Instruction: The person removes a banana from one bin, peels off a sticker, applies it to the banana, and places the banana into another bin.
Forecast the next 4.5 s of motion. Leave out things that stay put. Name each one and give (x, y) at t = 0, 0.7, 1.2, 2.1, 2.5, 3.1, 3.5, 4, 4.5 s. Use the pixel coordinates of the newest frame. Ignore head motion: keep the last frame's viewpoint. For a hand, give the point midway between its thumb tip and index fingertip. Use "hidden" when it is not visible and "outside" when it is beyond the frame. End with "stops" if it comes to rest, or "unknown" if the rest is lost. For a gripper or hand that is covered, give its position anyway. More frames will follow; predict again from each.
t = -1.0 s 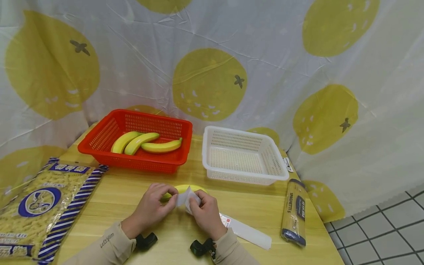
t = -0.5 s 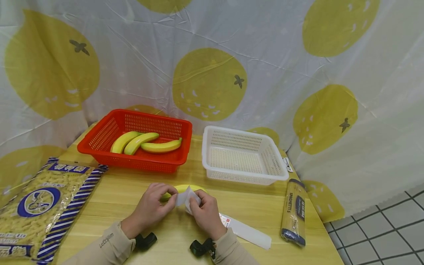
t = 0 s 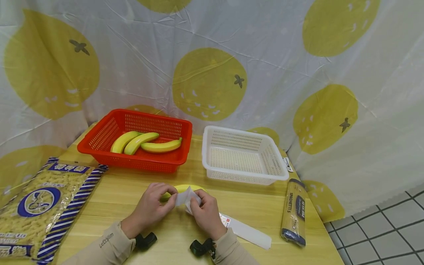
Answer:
left hand: (172, 197) (170, 196) (169, 195) (168, 193) (167, 192) (167, 192) (166, 192) stops

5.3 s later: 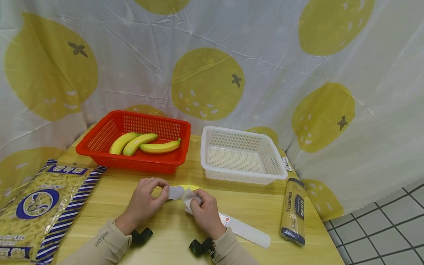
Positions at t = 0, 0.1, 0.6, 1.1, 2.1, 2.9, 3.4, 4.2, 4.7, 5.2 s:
banana label sticker: (175, 193) (175, 193) (173, 191) (172, 190) (169, 178) (180, 187) (184, 192) (181, 191) (183, 190) (184, 188)
white sticker backing strip: (222, 219) (222, 219) (222, 219) (222, 219) (217, 219) (212, 218) stops
left hand: (162, 189) (162, 189) (160, 186) (160, 185) (159, 180) (168, 193) (172, 196) (170, 191) (174, 190) (174, 189)
right hand: (185, 199) (185, 199) (185, 200) (185, 200) (168, 213) (177, 200) (185, 192) (183, 192) (185, 188) (185, 188)

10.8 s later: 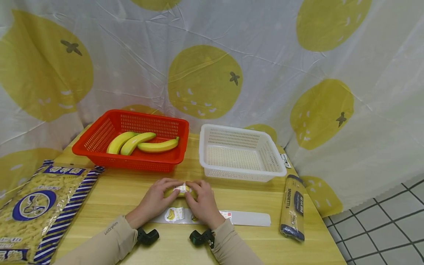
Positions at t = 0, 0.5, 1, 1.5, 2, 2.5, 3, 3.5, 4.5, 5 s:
yellow banana with green tips: (182, 190) (182, 190) (182, 190) (185, 190) (193, 189) (206, 191) (212, 195) (214, 196) (230, 142) (226, 146)
banana label sticker: (182, 188) (183, 188) (183, 188) (185, 188) (193, 187) (206, 188) (214, 192) (215, 194) (232, 140) (226, 143)
left hand: (176, 188) (174, 188) (172, 187) (173, 188) (177, 186) (197, 166) stops
right hand: (180, 189) (183, 188) (184, 188) (195, 194) (203, 193) (215, 194) (223, 198) (223, 200) (238, 148) (232, 147)

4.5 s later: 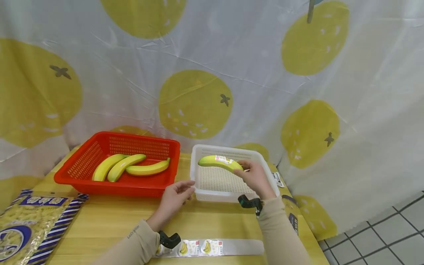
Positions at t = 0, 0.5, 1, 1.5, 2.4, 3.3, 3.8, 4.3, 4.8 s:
yellow banana with green tips: (222, 162) (218, 165) stops
banana label sticker: (224, 160) (218, 162) (215, 165) (216, 165) hidden (217, 165) stops
left hand: (190, 187) (190, 187) (190, 187) (190, 187) (182, 176) (132, 153) (133, 168) (132, 172) (132, 174)
right hand: (230, 168) (225, 166) (223, 169) (223, 171) (193, 156) (160, 187) stops

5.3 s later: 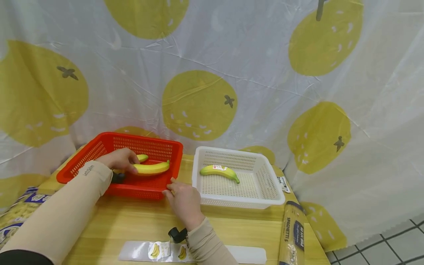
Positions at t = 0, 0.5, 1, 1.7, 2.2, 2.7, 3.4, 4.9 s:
yellow banana: (149, 169) (140, 160) (164, 181) (175, 229) (173, 231) (172, 232) (167, 230) (167, 230)
white sticker backing strip: (193, 253) (193, 253) (193, 253) (193, 253) (193, 253) (193, 253) outside (178, 251)
left hand: (133, 170) (128, 160) (142, 183) (152, 224) (151, 226) (145, 241) (146, 253) (166, 239)
right hand: (160, 189) (164, 184) (191, 181) (199, 213) (196, 219) (196, 225) (174, 246) (167, 240)

